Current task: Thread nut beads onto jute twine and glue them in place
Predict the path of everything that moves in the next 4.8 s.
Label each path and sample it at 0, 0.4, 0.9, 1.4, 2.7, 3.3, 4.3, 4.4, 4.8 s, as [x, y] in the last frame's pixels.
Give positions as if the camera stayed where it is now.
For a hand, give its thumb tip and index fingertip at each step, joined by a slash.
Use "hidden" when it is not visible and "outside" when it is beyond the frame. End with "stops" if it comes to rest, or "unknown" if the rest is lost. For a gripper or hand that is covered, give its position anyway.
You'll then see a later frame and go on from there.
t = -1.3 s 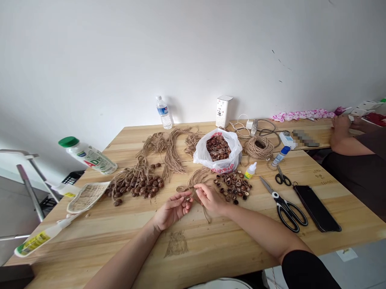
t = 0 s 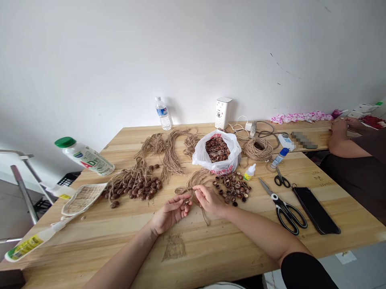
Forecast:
brown nut shell bead: [185, 203] [187, 203] [186, 203] [186, 202] [177, 195] [181, 196] [166, 192] stops
left hand: [184, 201]/[190, 195] [184, 201]/[191, 196] [184, 201]/[190, 196] [184, 202]/[191, 196] [177, 195]/[175, 189] [180, 197]/[172, 195] [166, 194]/[168, 183] stops
right hand: [196, 191]/[192, 190] [197, 192]/[192, 190] [197, 193]/[192, 191] [197, 191]/[193, 190] [229, 178]/[228, 181] [224, 183]/[221, 185] [216, 188]/[213, 183] [216, 187]/[214, 185] [217, 185]/[215, 186]

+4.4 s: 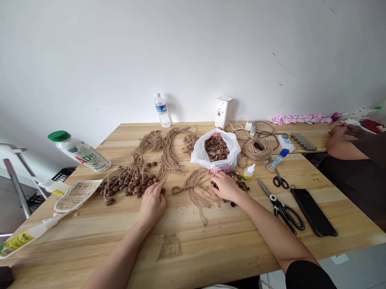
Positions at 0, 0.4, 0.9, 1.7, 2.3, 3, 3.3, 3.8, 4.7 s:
small white glue bottle with yellow label: [249, 172] [249, 172] [249, 172] [249, 172] [249, 172] [249, 172] [249, 172] [244, 165] [204, 205]
left hand: [161, 195]/[165, 182] [160, 194]/[165, 183] [161, 190]/[162, 184] [160, 190]/[163, 183] [158, 187]/[159, 183] [188, 209]/[191, 203] [188, 208]/[192, 201] [186, 206]/[190, 198] [188, 208]/[193, 201]
right hand: [214, 187]/[212, 184] [215, 185]/[214, 186] [213, 184]/[211, 184] [213, 185]/[211, 186] [213, 186]/[211, 186] [201, 203]/[196, 202] [247, 169]/[254, 151] [240, 172]/[240, 165] [205, 214]/[201, 201]

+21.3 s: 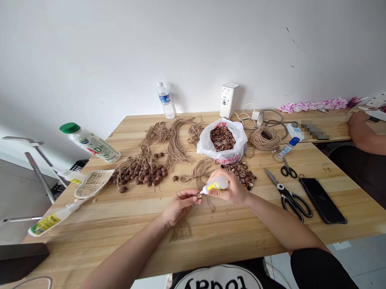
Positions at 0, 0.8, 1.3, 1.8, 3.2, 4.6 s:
small white glue bottle with yellow label: [216, 185] [215, 184] [215, 186] [216, 186] [217, 176] [218, 174]
right hand: [207, 195]/[212, 185] [206, 195]/[210, 185] [206, 199]/[210, 187] [206, 197]/[210, 187] [212, 179]/[217, 175] [221, 173]/[216, 171]

